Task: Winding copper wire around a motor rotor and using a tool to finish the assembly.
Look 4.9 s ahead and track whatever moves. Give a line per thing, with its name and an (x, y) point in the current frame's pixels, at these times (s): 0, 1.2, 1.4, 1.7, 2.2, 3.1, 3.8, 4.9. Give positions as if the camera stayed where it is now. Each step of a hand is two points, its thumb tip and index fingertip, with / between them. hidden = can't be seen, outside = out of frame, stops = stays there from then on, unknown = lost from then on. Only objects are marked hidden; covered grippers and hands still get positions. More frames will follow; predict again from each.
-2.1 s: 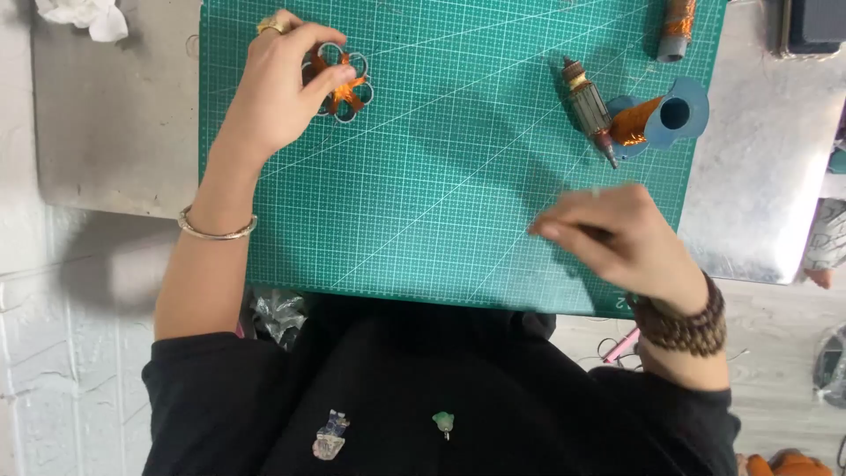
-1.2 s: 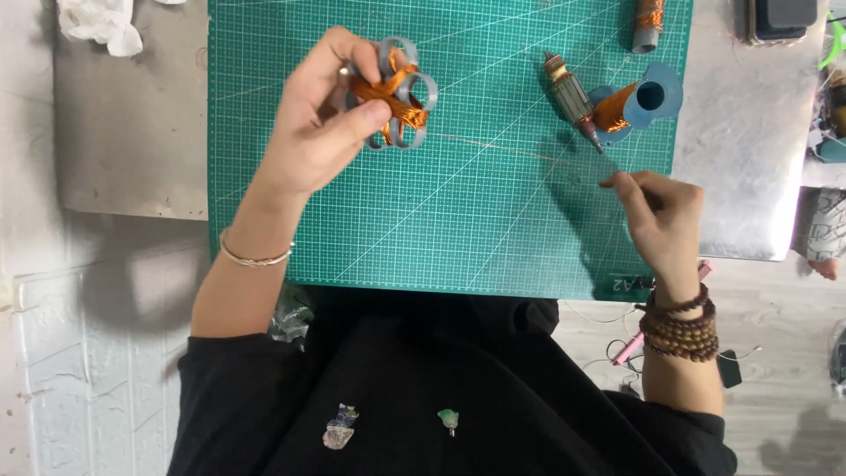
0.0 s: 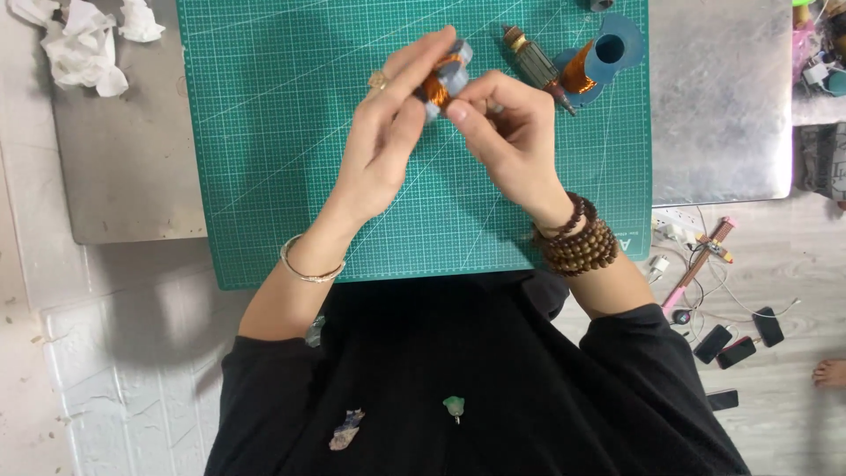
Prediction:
grey six-ring core wound with copper wire: (443, 82) (369, 78) (323, 76) (331, 86) (342, 93) (356, 93) (383, 87) (367, 78)
thin copper wire strand: hidden (420, 106) (424, 102) (456, 120) (446, 117) (474, 118) (504, 121) (529, 77)
left hand: (420, 99)/(452, 40) (349, 54)/(361, 58) (304, 58)/(309, 54) (307, 66)/(309, 57) (362, 107)/(360, 71) (348, 105)/(347, 71) (375, 94)/(380, 61) (523, 74)/(522, 48)
right hand: (453, 108)/(455, 121) (434, 109)/(443, 129) (479, 118)/(489, 136) (523, 135)/(523, 149) (525, 135)/(526, 146) (555, 127)/(558, 142) (586, 142)/(584, 143) (540, 71)/(534, 85)

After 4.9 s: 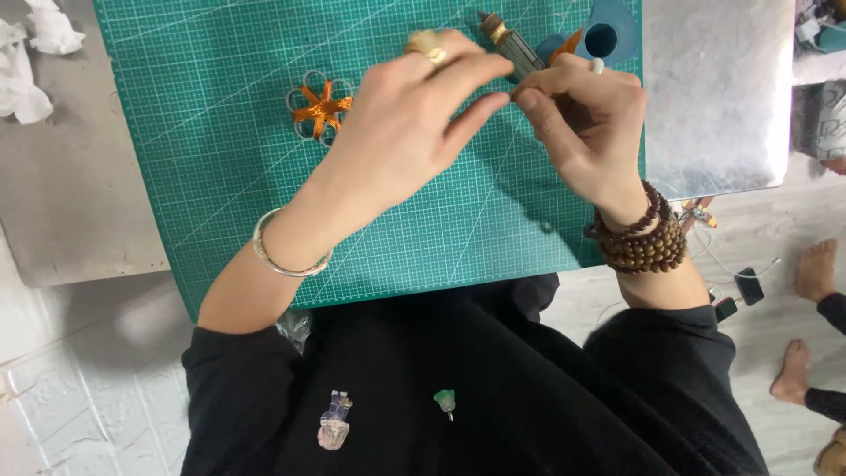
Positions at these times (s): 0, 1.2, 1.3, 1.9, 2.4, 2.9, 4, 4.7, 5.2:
metal motor rotor: (517, 52) (485, 37) (498, 12) (546, 61) outside outside outside outside outside
thin copper wire strand: (510, 97) (480, 22) (488, 14) outside outside outside outside outside outside
left hand: (503, 95)/(501, 65) (470, 15)/(460, 20) (468, 4)/(462, 6) outside outside outside outside outside outside
right hand: (523, 89)/(517, 102) (477, 48)/(480, 43) (498, 33)/(484, 21) outside outside outside outside outside outside

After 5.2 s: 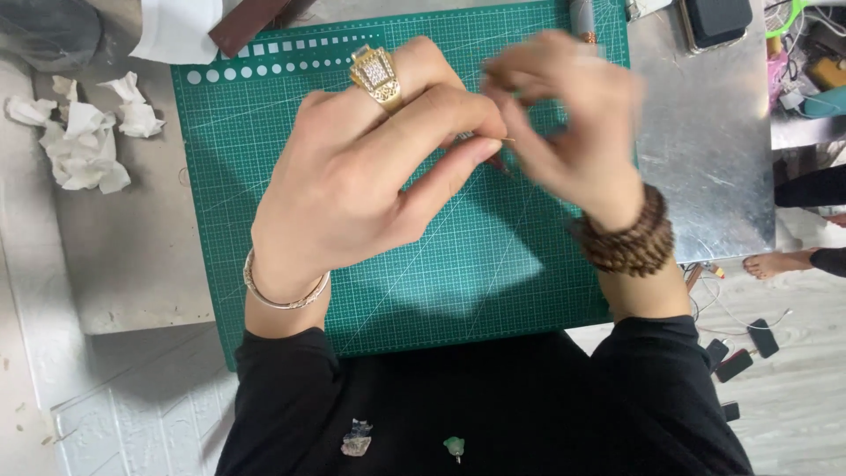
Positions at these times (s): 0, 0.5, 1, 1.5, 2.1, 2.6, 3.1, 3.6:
thin copper wire strand: (508, 139) (512, 147) (518, 126) (522, 146) (492, 149) (522, 169) (533, 164) (521, 169)
left hand: (491, 122)/(486, 129) (497, 128)/(489, 137) (499, 116)/(486, 108) (504, 137)/(497, 136) (468, 141)/(477, 129) (501, 147)/(499, 153) (507, 144)/(494, 151) (498, 165)/(496, 143)
right hand: (492, 82)/(493, 81) (516, 134)/(528, 138) (552, 127)/(554, 122) (518, 137)/(530, 137) (516, 161)/(545, 142) (515, 161)/(528, 167) (538, 144)/(553, 148) (526, 166)/(562, 151)

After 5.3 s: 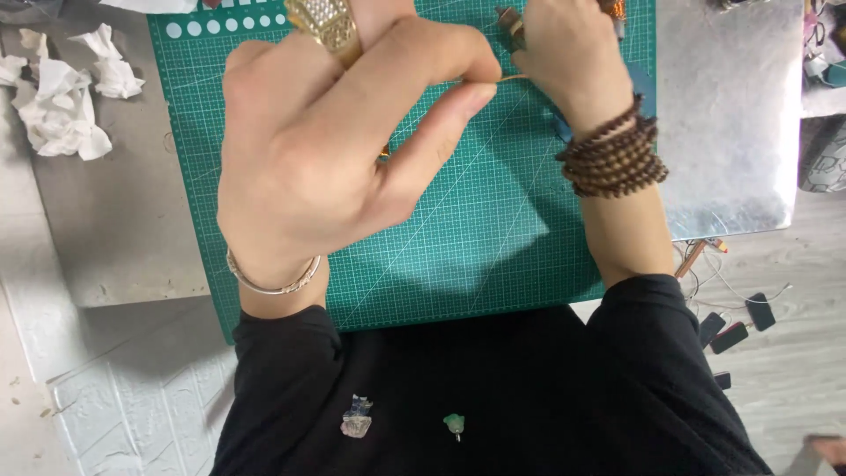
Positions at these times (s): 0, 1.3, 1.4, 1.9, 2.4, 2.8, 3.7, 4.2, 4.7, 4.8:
metal motor rotor: (518, 30) (579, 139) (581, 137) (573, 132) (572, 129) (566, 86) (571, 67) (570, 58) (557, 46) (551, 49)
thin copper wire strand: (509, 79) (496, 125) (498, 124) (497, 118) (499, 123) (500, 113) (501, 86) (504, 69) stops
left hand: (470, 41)/(472, 69) (476, 97)/(466, 121) (475, 95)/(466, 122) (467, 79)/(468, 101) (440, 73)/(457, 118) (440, 57)/(475, 88) (478, 63)/(478, 67) (467, 35)/(472, 67) (474, 42)/(473, 54) (472, 34)/(472, 50)
right hand: (528, 43)/(541, 36) (547, 149)/(541, 102) (548, 148)/(540, 104) (549, 141)/(535, 96) (535, 143)/(525, 97) (515, 96)/(513, 72) (500, 80)/(511, 70) (499, 67)/(514, 66) (510, 66)/(514, 56) (510, 65)/(510, 55)

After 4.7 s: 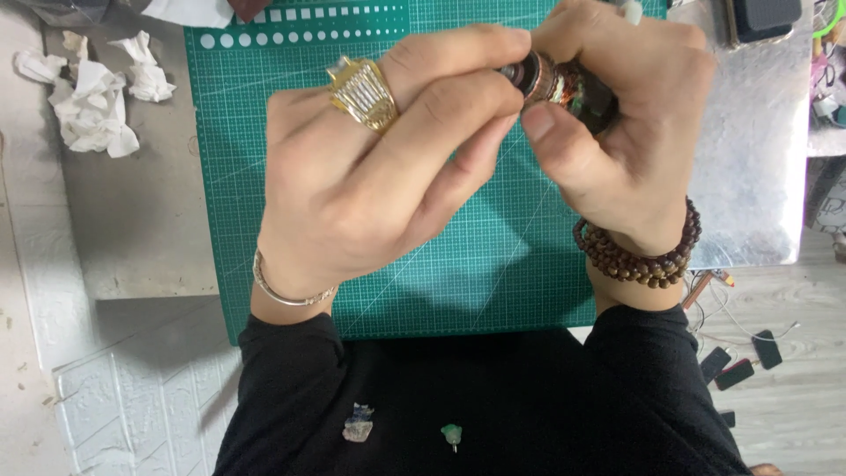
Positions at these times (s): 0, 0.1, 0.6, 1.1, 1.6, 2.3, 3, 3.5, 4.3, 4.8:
metal motor rotor: (572, 90) (566, 92) (545, 87) (547, 86) (561, 76) (563, 86) (561, 100) (550, 90) (552, 75) (547, 85)
left hand: (499, 89)/(496, 97) (497, 82)/(495, 93) (470, 58)/(491, 89) (478, 56)/(494, 80) (494, 61)/(502, 80) (496, 79)/(509, 72) (486, 77)/(494, 100) (484, 75)/(489, 84) (490, 63)/(491, 92) (476, 63)/(492, 93)
right hand: (529, 108)/(532, 96) (529, 108)/(528, 95) (518, 107)/(515, 101) (516, 100)/(519, 99) (540, 88)/(516, 85) (525, 97)/(532, 103) (520, 112)/(516, 102) (516, 106)/(513, 100) (539, 94)/(522, 101) (534, 108)/(485, 68)

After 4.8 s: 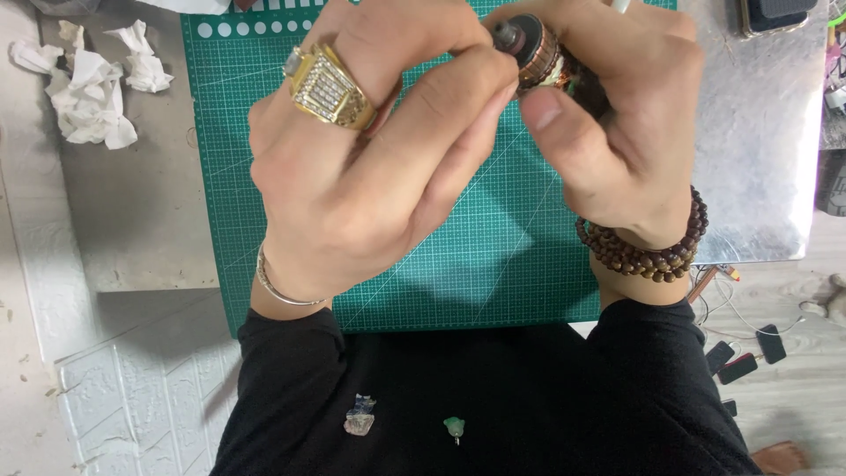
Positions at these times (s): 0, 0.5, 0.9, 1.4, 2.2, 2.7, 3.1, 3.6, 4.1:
metal motor rotor: (553, 63) (516, 36) (500, 111) (514, 124) stops
thin copper wire strand: (520, 83) (509, 93) (528, 105) (484, 124) (471, 132) (474, 145) (472, 155) (489, 144) (471, 155)
left hand: (477, 41)/(494, 75) (485, 68)/(487, 78) (521, 96)/(509, 99) (483, 124)/(480, 131) (465, 136)/(465, 140) (469, 144)/(469, 144) (469, 157)/(452, 167) (447, 146)/(480, 141) (433, 144)/(459, 152)
right hand: (538, 91)/(488, 50) (487, 43)/(481, 36) (474, 105)/(500, 103) (486, 125)/(488, 123) (490, 136)/(492, 130) (478, 146)/(482, 149) (477, 163)/(486, 162) (489, 150)/(498, 153) (482, 165)/(484, 161)

